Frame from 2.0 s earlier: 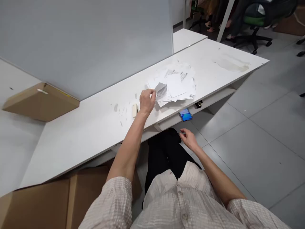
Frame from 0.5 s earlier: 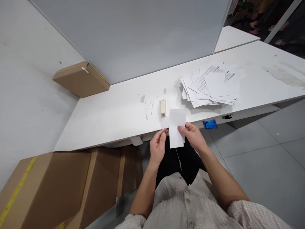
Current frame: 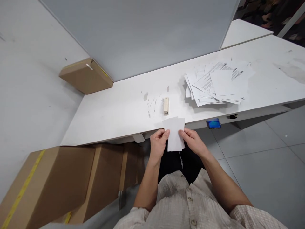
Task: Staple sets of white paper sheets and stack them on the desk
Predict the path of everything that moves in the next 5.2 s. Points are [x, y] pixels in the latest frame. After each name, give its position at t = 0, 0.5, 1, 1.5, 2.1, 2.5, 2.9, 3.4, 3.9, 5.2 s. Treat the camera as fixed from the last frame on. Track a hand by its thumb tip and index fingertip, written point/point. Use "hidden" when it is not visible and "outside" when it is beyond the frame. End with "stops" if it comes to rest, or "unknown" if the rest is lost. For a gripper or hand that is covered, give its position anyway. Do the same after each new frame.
small white paper set: [175, 134] [174, 132] [169, 129] [162, 121] [169, 115] [171, 114] [171, 116] [179, 121] [177, 120] [176, 119]
left hand: [169, 131]/[169, 135] [164, 129]/[164, 131] [163, 128]/[164, 128] [159, 121]/[161, 125] unknown
right hand: [180, 131]/[174, 133] [185, 126]/[185, 131] [176, 125]/[178, 129] [169, 119]/[173, 123] [172, 114]/[172, 116] [174, 114]/[174, 115] [175, 114]/[176, 115] [180, 120]/[181, 119] [176, 116]/[178, 111] [175, 115]/[178, 110]

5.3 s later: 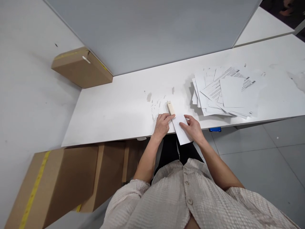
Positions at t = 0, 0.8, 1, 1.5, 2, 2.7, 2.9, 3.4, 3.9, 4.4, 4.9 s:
small white paper set: [182, 129] [175, 143] [157, 126] [131, 111] [133, 113] stops
small white paper set: [232, 92] [232, 92] [232, 92] [232, 92] [233, 88] [236, 90] [238, 91] [236, 94] [253, 89] [183, 132] [180, 132]
left hand: [166, 119]/[174, 115] [172, 140]/[172, 142] [153, 122]/[151, 127] [134, 108]/[127, 103] [149, 120]/[146, 112] [179, 124]/[181, 116] [185, 128]/[187, 120] [186, 131]/[189, 123] [186, 131]/[188, 123] [176, 130]/[179, 127] [177, 129]/[175, 128]
right hand: [181, 123]/[183, 116] [176, 135]/[178, 125] [169, 131]/[172, 119] [231, 95]/[241, 88] [223, 93]/[244, 79] [227, 97]/[248, 80] [227, 96]/[248, 80] [225, 103]/[245, 84] [247, 101]/[255, 84] [192, 144]/[184, 135] [186, 128]/[185, 128]

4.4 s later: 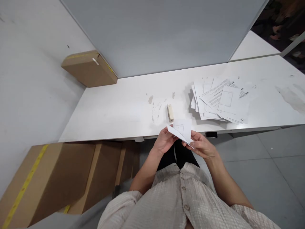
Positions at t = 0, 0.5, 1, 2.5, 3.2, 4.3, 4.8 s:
small white paper set: [181, 132] [178, 132] [177, 124] [183, 137] [181, 132] [180, 131] [162, 137]
left hand: [175, 129]/[178, 127] [176, 129]/[174, 128] [172, 124]/[174, 121] [170, 127]/[170, 124] [167, 122]/[168, 117] [167, 124]/[173, 116] [158, 133]/[160, 133]
right hand: [189, 144]/[182, 135] [184, 128]/[183, 128] [181, 123]/[179, 120] [186, 134]/[186, 132] [184, 129]/[184, 129] [184, 128]/[184, 128] [169, 137]/[169, 134]

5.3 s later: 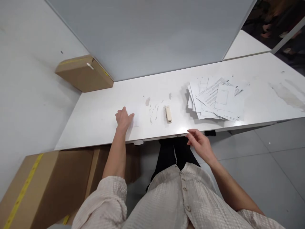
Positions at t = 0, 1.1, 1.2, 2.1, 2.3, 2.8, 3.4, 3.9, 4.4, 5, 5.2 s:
small white paper set: [224, 98] [222, 96] [198, 108] [176, 136] [178, 141] [178, 135] [177, 133] [177, 132] [177, 140] [133, 120] [132, 121]
left hand: [133, 114]/[127, 108] [174, 133]/[174, 126] [177, 133]/[179, 126] [170, 131]/[169, 135] [173, 133]/[172, 137] [166, 124]/[168, 117] [165, 125]/[169, 117] [164, 126]/[170, 119] [166, 136]/[166, 133] [130, 115]/[126, 113] [134, 118]/[130, 113]
right hand: [189, 135]/[187, 133] [232, 106]/[232, 100] [213, 117]/[213, 111] [181, 141]/[182, 130] [181, 140]/[179, 134] [181, 132]/[179, 127] [179, 130]/[177, 126] [179, 131]/[177, 126] [179, 138]/[177, 132] [189, 135]/[187, 130] [215, 116]/[216, 111]

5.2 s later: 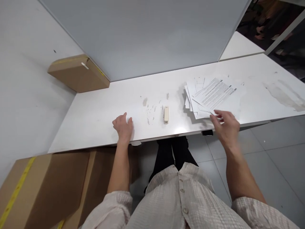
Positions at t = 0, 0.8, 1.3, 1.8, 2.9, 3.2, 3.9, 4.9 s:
printed paper set: [214, 96] [210, 101] [187, 120] [180, 129] [178, 136] [169, 133] [170, 129] [171, 121]
left hand: [131, 118]/[126, 114] [158, 132]/[158, 128] [179, 124]/[180, 122] [172, 134]/[172, 128] [171, 139]/[172, 134] [161, 136]/[162, 130] [161, 132]/[162, 126] [156, 125]/[159, 121]
right hand: [211, 116]/[212, 111] [224, 108]/[218, 106] [206, 133]/[200, 126] [211, 114]/[207, 111] [189, 135]/[187, 132] [210, 112]/[201, 118] [188, 126]/[186, 122] [179, 120]/[178, 118]

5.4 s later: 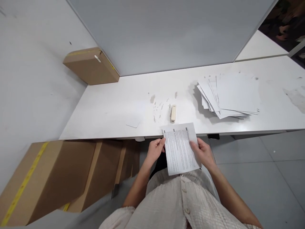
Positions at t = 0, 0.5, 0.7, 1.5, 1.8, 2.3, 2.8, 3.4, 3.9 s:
printed paper set: [182, 149] [185, 142] [187, 140] [189, 140] [185, 152] [139, 120] stops
large blank white sheet: [239, 94] [239, 94] [239, 94] [239, 94] [239, 94] [239, 94] [239, 94] [238, 92] [226, 86]
left hand: [166, 139]/[166, 147] [172, 121]/[175, 116] [174, 121]/[178, 116] [169, 121]/[176, 117] [165, 138]/[166, 146] [133, 115]/[133, 116] [140, 116]/[133, 109] [159, 127]/[157, 119] [177, 128]/[186, 127]
right hand: [191, 142]/[189, 142] [194, 136]/[192, 135] [196, 135]/[194, 133] [198, 133]/[195, 132] [193, 143]/[190, 141] [181, 137]/[179, 136] [232, 109]/[237, 100] [231, 109]/[227, 110] [224, 119]/[220, 116]

